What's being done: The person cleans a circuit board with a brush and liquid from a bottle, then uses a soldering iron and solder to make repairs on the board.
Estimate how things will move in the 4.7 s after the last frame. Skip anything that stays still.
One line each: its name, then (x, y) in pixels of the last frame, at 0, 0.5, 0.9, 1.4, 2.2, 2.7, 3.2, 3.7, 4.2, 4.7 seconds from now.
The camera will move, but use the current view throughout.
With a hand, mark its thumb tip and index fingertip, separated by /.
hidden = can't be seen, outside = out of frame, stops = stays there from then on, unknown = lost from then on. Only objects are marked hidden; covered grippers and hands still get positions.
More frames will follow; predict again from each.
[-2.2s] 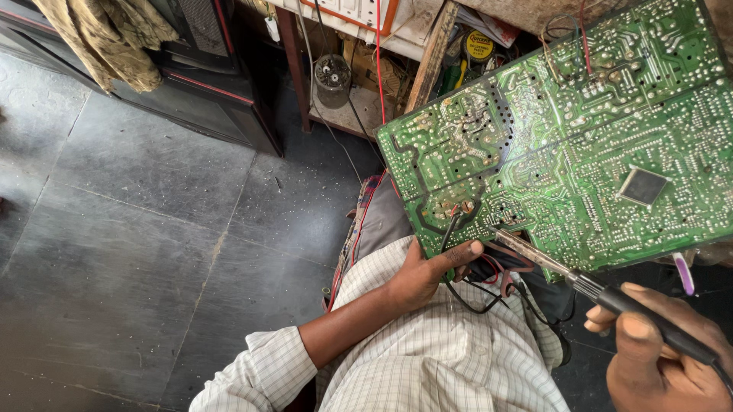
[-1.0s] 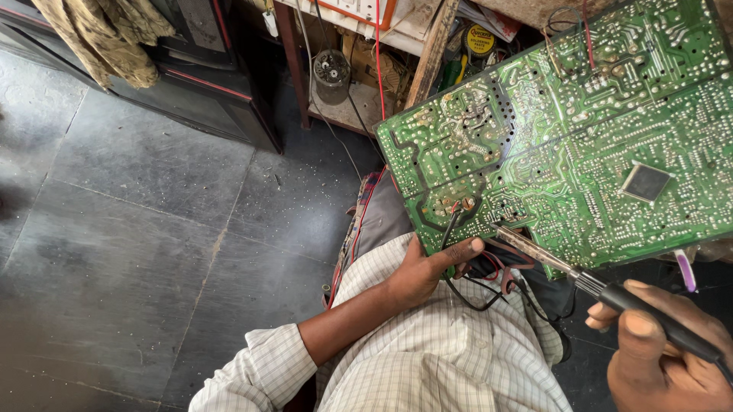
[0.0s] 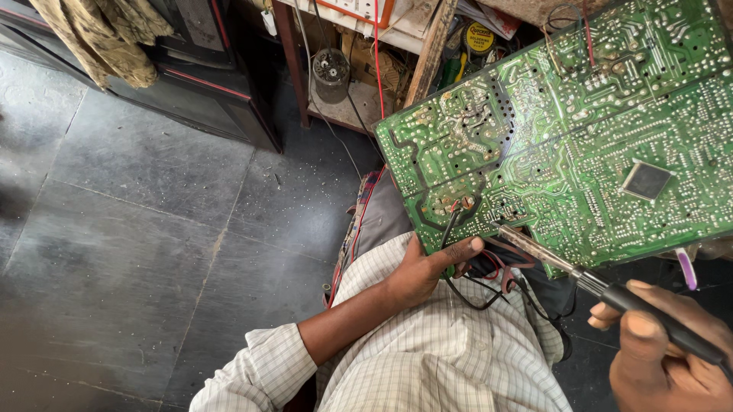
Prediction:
right hand: (629, 313)/(633, 294) (638, 316)/(641, 302) (640, 312)/(642, 302) (643, 316)/(643, 305) (639, 314)/(640, 299) (641, 320)/(643, 304) (638, 319)/(641, 302) (644, 322)/(643, 302) (642, 322)/(642, 308) (637, 316)/(638, 300)

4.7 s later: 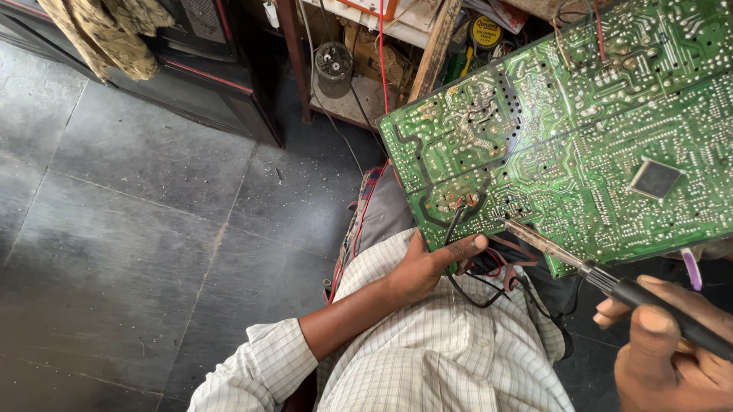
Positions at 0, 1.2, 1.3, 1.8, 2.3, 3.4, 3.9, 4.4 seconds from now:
black-handled soldering iron: (617, 287) (619, 291) (625, 295) (629, 291) (610, 310) (614, 307) stops
right hand: (641, 316)/(642, 300) (652, 323)/(646, 301) (651, 325)/(647, 304) (662, 329)/(655, 305) (617, 328)/(633, 309) (627, 335)/(636, 310) (628, 326)/(632, 312) (628, 324)/(626, 318)

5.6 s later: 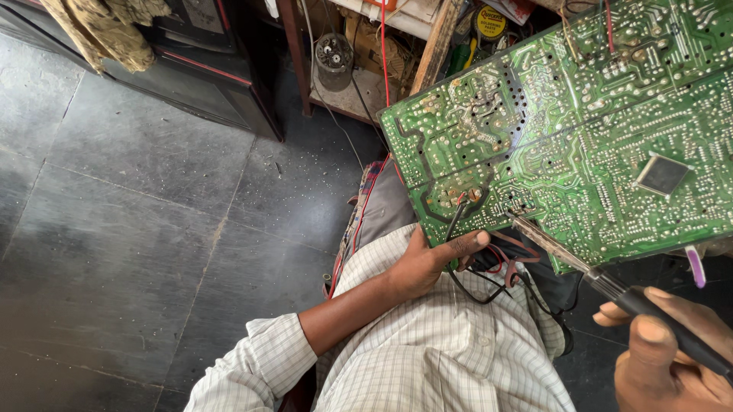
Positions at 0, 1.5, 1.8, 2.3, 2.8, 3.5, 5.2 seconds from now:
black-handled soldering iron: (621, 295) (624, 297) (617, 294) (624, 296) (617, 297) (656, 297) hidden
small green spool of solder wire: (454, 264) (452, 263) (452, 263) (453, 263) (453, 264) (453, 266) (428, 248)
left hand: (483, 239)/(481, 237) (482, 238)/(479, 239) (482, 238)/(478, 239) (481, 238)/(479, 238) (482, 239)/(478, 241) (483, 242)/(481, 236) (468, 258)/(462, 246)
right hand: (639, 321)/(645, 310) (640, 321)/(641, 314) (631, 311)/(635, 306) (643, 329)/(649, 312) (633, 320)/(639, 311) (682, 330)/(670, 311) unknown

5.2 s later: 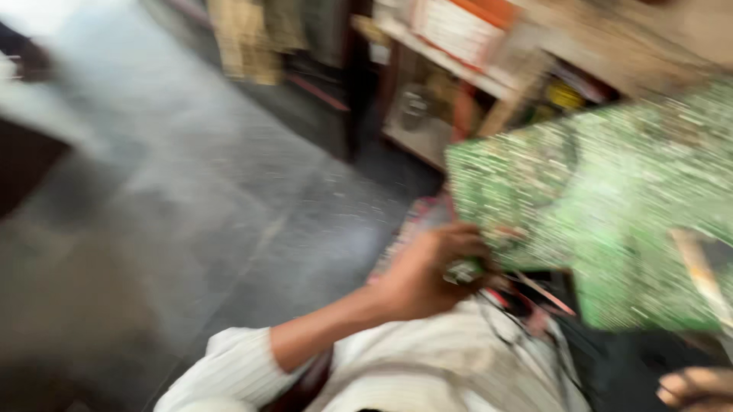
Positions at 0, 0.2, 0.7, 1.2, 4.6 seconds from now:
black-handled soldering iron: hidden (729, 387) (697, 363) (684, 354) (702, 385)
small green spool of solder wire: (463, 271) (456, 263) (462, 255) (457, 252) (242, 65)
left hand: (498, 290)/(495, 277) (482, 276)/(480, 266) (490, 264)/(486, 256) (486, 261)/(478, 255) (252, 2)/(247, 12)

